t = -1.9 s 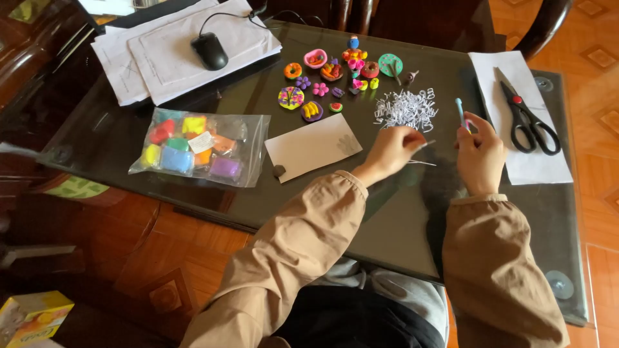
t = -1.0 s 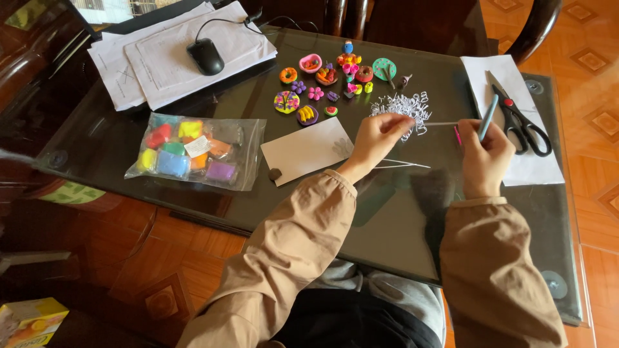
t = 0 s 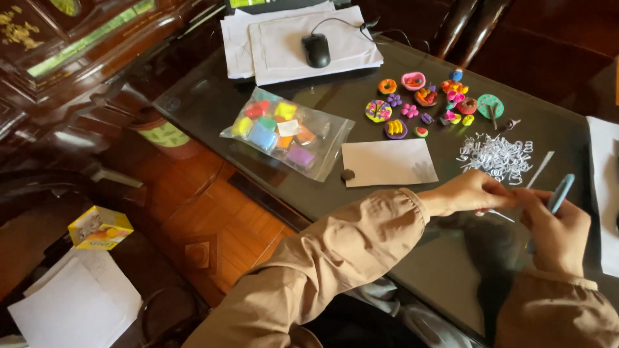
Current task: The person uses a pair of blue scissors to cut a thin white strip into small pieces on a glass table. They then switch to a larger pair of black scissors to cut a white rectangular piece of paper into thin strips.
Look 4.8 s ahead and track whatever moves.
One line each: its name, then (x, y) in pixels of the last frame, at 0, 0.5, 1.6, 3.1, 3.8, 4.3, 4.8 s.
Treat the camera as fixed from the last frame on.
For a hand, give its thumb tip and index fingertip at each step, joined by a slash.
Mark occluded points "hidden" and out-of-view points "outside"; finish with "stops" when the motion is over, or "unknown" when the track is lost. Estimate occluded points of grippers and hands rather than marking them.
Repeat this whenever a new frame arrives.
blue scissors: (558, 197) (548, 218) (514, 210) (555, 194) (554, 194) (532, 202) (512, 208)
thin white paper strip: (538, 172) (525, 172) (542, 189) hidden hidden hidden hidden
thin white paper strip: (484, 207) (484, 207) (484, 207) (484, 207) hidden hidden (493, 186)
left hand: (517, 203)/(510, 210) (507, 184)/(500, 188) (501, 183)/(498, 185) (487, 157)/(488, 143) (480, 205)/(479, 206) (474, 201)/(483, 199) (464, 197)/(474, 194)
right hand: (519, 192)/(519, 192) (536, 191)/(521, 193) (515, 199)/(506, 189) (553, 203)/(555, 190) (551, 206)/(554, 191) (508, 213)/(527, 193) (495, 223)/(509, 185)

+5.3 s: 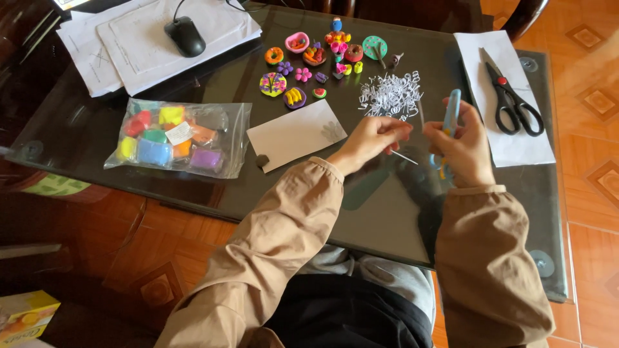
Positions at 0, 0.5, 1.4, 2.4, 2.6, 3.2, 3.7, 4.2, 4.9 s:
blue scissors: (449, 130) (423, 140) (415, 142) (438, 113) (455, 110) (447, 110) (445, 112) (441, 112) (433, 123)
thin white paper strip: (422, 116) (406, 122) (433, 103) (426, 130) (410, 137) hidden hidden hidden hidden
left hand: (411, 131)/(410, 128) (404, 124)/(404, 122) (400, 127)/(400, 124) (403, 140)/(406, 143) (402, 129)/(403, 130) (389, 118)/(392, 114) (398, 149)/(393, 147) (398, 156)/(395, 154) (390, 144)/(396, 140)
right hand: (427, 127)/(447, 101) (429, 119)/(411, 110) (415, 128)/(405, 119) (441, 123)/(440, 108) (456, 120)/(458, 105) (448, 121)/(449, 106) (445, 123)/(446, 109) (442, 122)/(442, 111) (435, 122)/(423, 115)

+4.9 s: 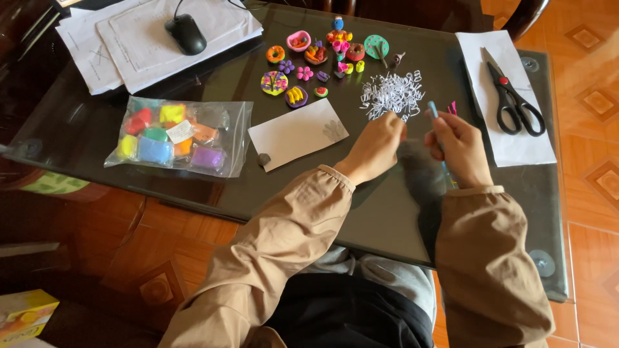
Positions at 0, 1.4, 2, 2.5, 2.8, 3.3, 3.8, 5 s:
blue scissors: (436, 121) (467, 136) (421, 151) (417, 152) (418, 151) (430, 143) (449, 113) (397, 153)
thin white paper strip: hidden (427, 115) (414, 108) (435, 114) (434, 114) (423, 124) hidden hidden
pile of white paper curls: (392, 96) (392, 96) (392, 96) (392, 96) (392, 96) (392, 96) (392, 96) (411, 93)
left hand: (392, 142)/(398, 137) (391, 118)/(391, 121) (395, 110)/(393, 121) (404, 118)/(400, 125) (401, 117)/(399, 120) (415, 138)/(413, 141) (405, 114)/(399, 114) (414, 92)/(411, 88)
right hand: (437, 120)/(425, 113) (454, 116)/(445, 124) (424, 124)/(400, 124) (416, 127)/(401, 117) (414, 127)/(402, 117) (426, 127)/(424, 117) (449, 123)/(451, 109) (389, 160)/(391, 147)

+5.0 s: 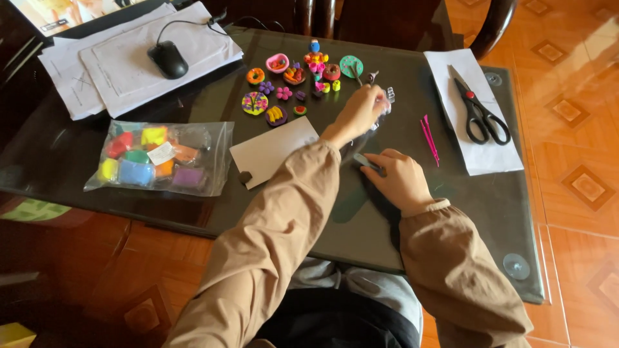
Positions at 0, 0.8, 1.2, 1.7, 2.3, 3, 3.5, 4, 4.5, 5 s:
blue scissors: (368, 162) (368, 165) (368, 164) (375, 158) (429, 100) (400, 83) (415, 99) stops
dark clay lump: (245, 178) (245, 178) hidden hidden hidden (238, 157) (245, 182) (241, 171) (222, 150) hidden
pile of white paper curls: (383, 106) (373, 121) stops
left hand: (385, 105)/(383, 102) (404, 113)/(406, 84) (398, 97)/(393, 95) (362, 100)/(362, 80) (269, 181)/(258, 161) (242, 168)/(232, 151) (254, 185)/(244, 174) (232, 183)/(210, 151) (191, 142)/(192, 139) (196, 136)/(192, 126)
right hand: (364, 170)/(365, 158) (366, 169)/(364, 159) (366, 170)/(365, 159) (369, 163)/(371, 153) (425, 108)/(429, 100) (394, 88)/(402, 91) (244, 191)/(238, 178) (245, 162)/(241, 162) (222, 146)/(226, 154) (198, 156)/(189, 155)

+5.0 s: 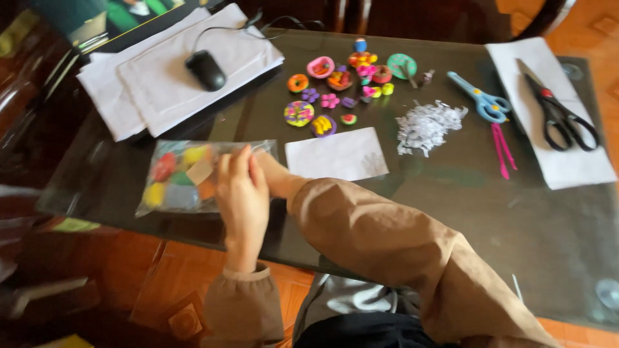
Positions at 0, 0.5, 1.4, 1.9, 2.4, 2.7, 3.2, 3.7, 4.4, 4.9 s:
blue scissors: (482, 99) (482, 99) (482, 99) (482, 99) (466, 80) (476, 78) (441, 169) (445, 172) (472, 164) (469, 165)
thin white paper strip: (516, 287) (516, 287) (592, 326) (463, 115) (429, 101) (434, 100) (449, 112) (429, 142) (454, 155) (414, 126)
left hand: (253, 158)/(249, 148) (280, 178)/(278, 168) outside/(531, 344) (446, 154)/(447, 153) (414, 131)/(413, 130) (417, 133)/(416, 132) (421, 142)/(423, 144) (420, 149)/(421, 149) (445, 165)/(436, 166) (409, 144)/(408, 143)
right hand: (244, 171)/(235, 170) (510, 234)/(507, 235) outside (458, 147)/(445, 142) (470, 90)/(482, 83) (472, 87)/(470, 84) (440, 157)/(426, 140) (442, 155)/(429, 142) (470, 142)/(459, 132) (466, 147)/(449, 134)

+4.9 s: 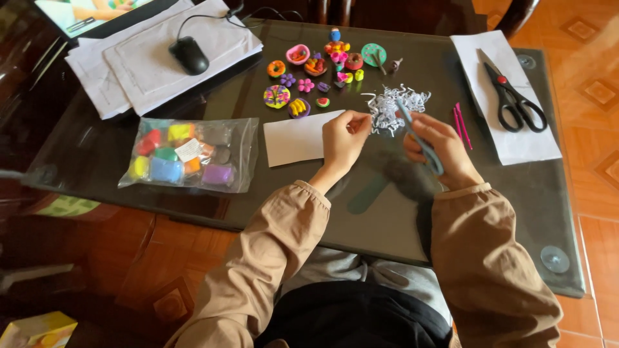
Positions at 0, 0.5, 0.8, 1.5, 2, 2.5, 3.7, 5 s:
blue scissors: (419, 138) (402, 143) (402, 146) (403, 148) (412, 150) (422, 130) (404, 149) (423, 143)
thin white paper strip: (373, 104) (380, 122) (378, 117) (377, 117) (388, 123) (397, 123) (380, 120) (382, 114)
left hand: (368, 120)/(368, 119) (377, 126)/(377, 125) (374, 123)/(374, 120) (377, 124)/(377, 121) (379, 129)/(380, 129) (388, 132)/(385, 134) (377, 126)/(377, 122) (377, 122)/(376, 120)
right hand: (415, 121)/(402, 111) (399, 131)/(388, 119) (398, 134)/(385, 120) (399, 135)/(387, 117) (404, 129)/(395, 116) (421, 125)/(417, 111) (399, 135)/(387, 119) (417, 125)/(408, 110)

